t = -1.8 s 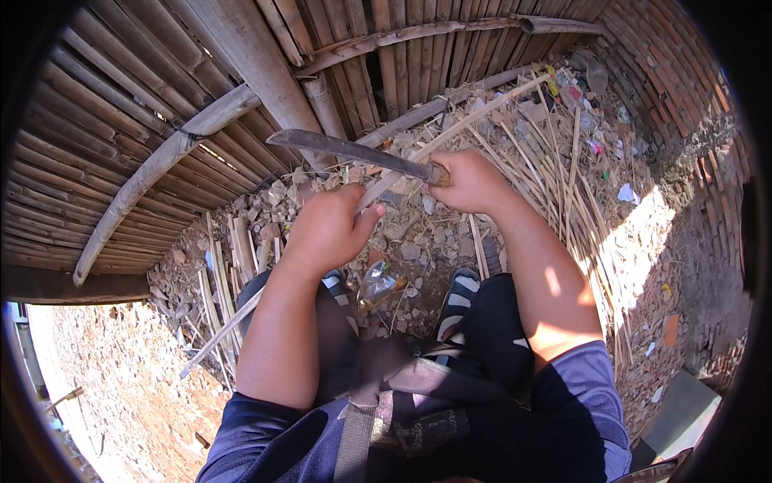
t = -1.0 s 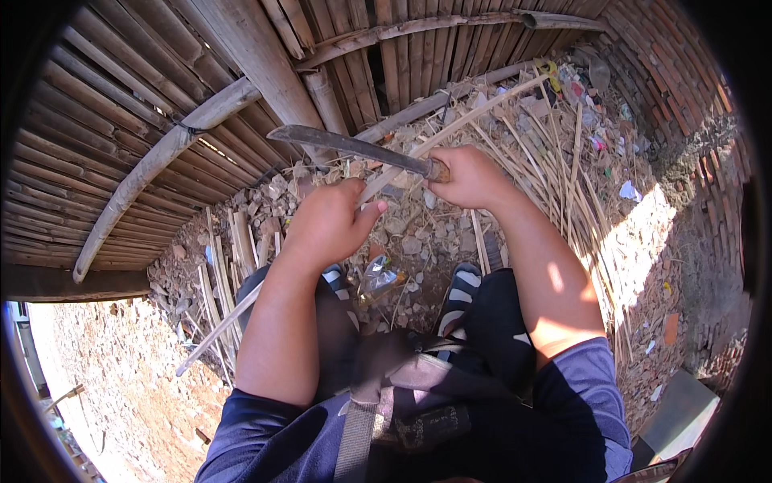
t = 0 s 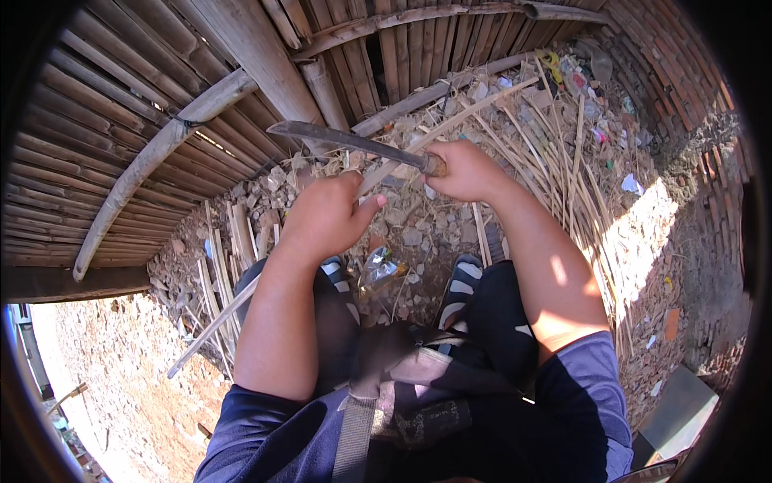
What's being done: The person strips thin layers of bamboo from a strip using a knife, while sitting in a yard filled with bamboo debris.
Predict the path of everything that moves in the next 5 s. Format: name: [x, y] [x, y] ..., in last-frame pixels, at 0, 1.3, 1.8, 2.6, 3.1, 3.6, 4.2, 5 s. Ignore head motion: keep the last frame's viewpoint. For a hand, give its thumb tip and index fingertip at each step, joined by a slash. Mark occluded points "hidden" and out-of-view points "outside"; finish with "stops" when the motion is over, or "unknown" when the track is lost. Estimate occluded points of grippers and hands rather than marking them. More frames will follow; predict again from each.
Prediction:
long knife with wooden handle: [364, 145] [364, 137] [362, 127] [367, 123] [370, 127] [369, 137] [369, 138] [391, 114]
left hand: [381, 201]/[357, 195] [381, 195]/[362, 187] [383, 193]/[362, 183] [385, 195]/[362, 181] [386, 201]/[362, 188] [385, 207]/[358, 195] [381, 201]/[356, 198] [361, 182]/[348, 187]
right hand: [426, 181]/[424, 161] [437, 171]/[436, 144] [438, 166]/[437, 140] [430, 163]/[435, 142] [428, 165]/[434, 143] [427, 176]/[428, 150] [428, 177]/[429, 151] [442, 166]/[447, 148]

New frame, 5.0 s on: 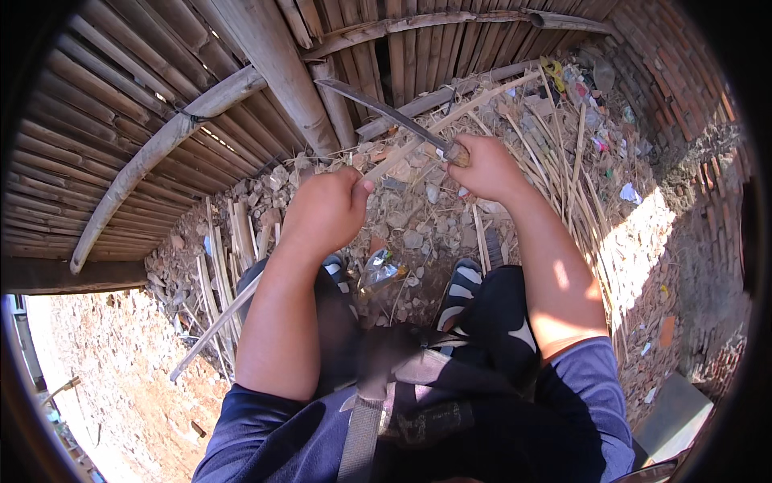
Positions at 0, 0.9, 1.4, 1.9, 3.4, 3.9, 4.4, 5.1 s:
long knife with wooden handle: [398, 118] [402, 104] [378, 129] [370, 130] [408, 98] [419, 92] [407, 98] [393, 105]

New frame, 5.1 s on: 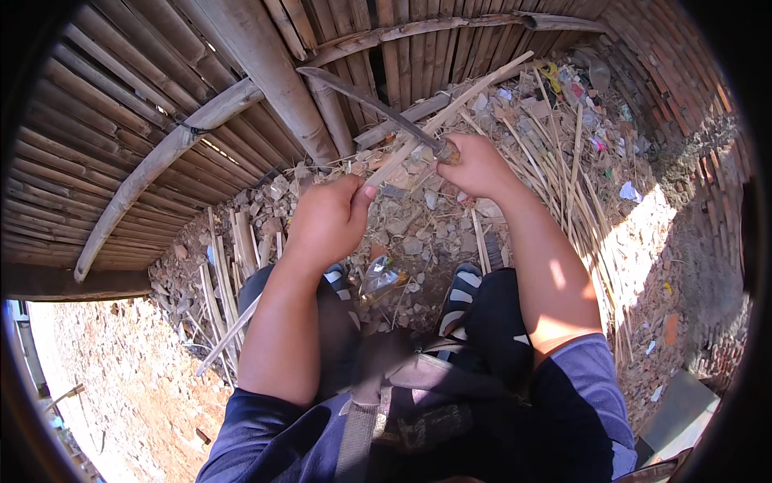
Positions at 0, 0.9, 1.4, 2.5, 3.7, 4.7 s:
long knife with wooden handle: [388, 112] [421, 92] [375, 114] [460, 79] [387, 107] [395, 99]
right hand: [435, 169]/[440, 154] [451, 155]/[458, 142] [433, 175]/[436, 154] [466, 145]/[479, 137] [439, 167]/[440, 150] [445, 162]/[453, 145]

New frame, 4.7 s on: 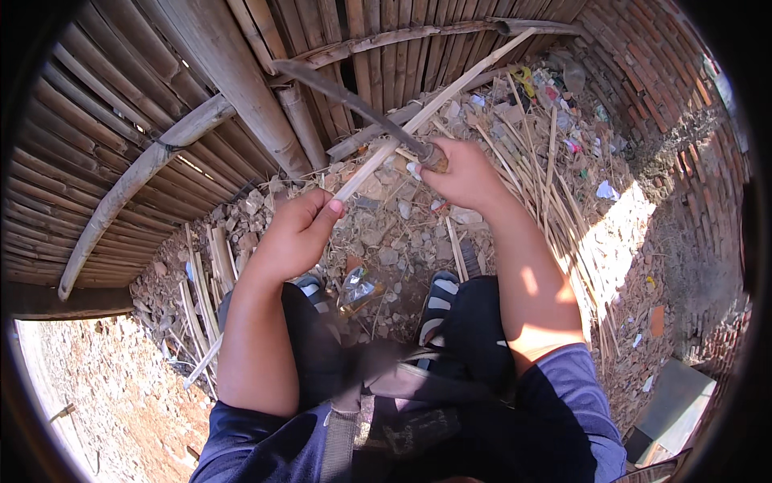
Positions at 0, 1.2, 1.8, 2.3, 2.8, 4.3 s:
long knife with wooden handle: [368, 111] [347, 150] [368, 116] [353, 145] [340, 172] [408, 110]
long thin bamboo strip: [352, 185] [352, 188] [359, 186] [352, 189] [355, 193] [327, 181]
left hand: [340, 206]/[338, 219] [337, 204]/[326, 214] [342, 207]/[332, 215] [339, 207]/[329, 215] [342, 209]/[330, 218] [313, 196]/[304, 199]
right hand: [418, 173]/[426, 155] [420, 188]/[429, 169] [425, 180]/[430, 163] [420, 195]/[421, 173] [412, 202]/[411, 177] [455, 177]/[467, 153]

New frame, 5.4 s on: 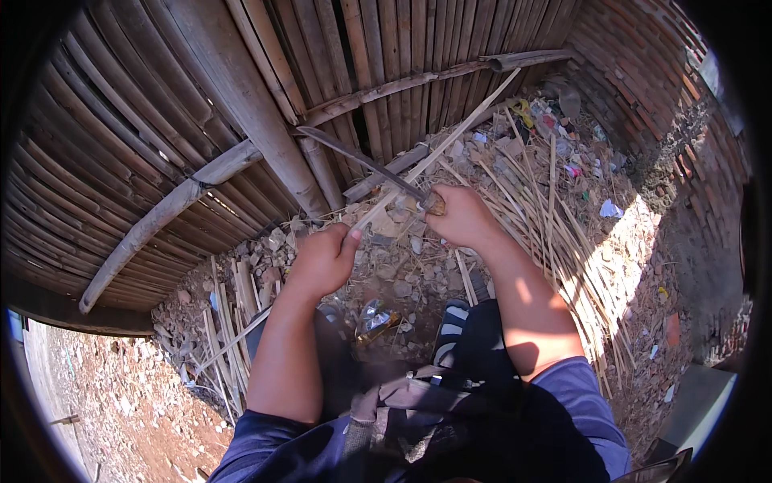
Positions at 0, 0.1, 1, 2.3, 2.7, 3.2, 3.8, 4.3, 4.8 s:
long knife with wooden handle: [375, 167] [359, 194] [367, 189] [369, 189] [381, 183] [353, 201] [382, 162] [361, 198] [372, 183]
left hand: [359, 233]/[348, 244] [359, 232]/[348, 244] [368, 238]/[353, 246] [365, 243]/[354, 248] [359, 237]/[348, 237] [349, 230]/[339, 234] [355, 228]/[346, 231] [352, 228]/[341, 227] [362, 234]/[352, 228]
right hand: [425, 218]/[432, 197] [421, 229]/[425, 206] [421, 232]/[423, 219] [428, 228]/[425, 208] [438, 222]/[438, 201] [420, 235]/[420, 214] [428, 219]/[429, 201] [423, 231]/[423, 214] [425, 223]/[424, 204]

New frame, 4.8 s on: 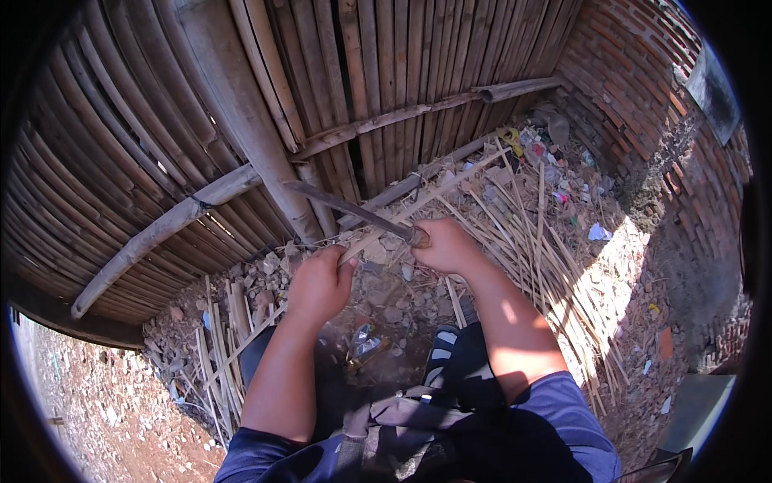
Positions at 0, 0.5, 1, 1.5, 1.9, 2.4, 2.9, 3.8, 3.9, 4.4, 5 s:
long knife with wooden handle: [361, 213] [346, 229] [360, 210] [363, 211] [345, 234] [371, 198] [369, 203] [372, 208] [372, 209] [372, 212] [370, 217]

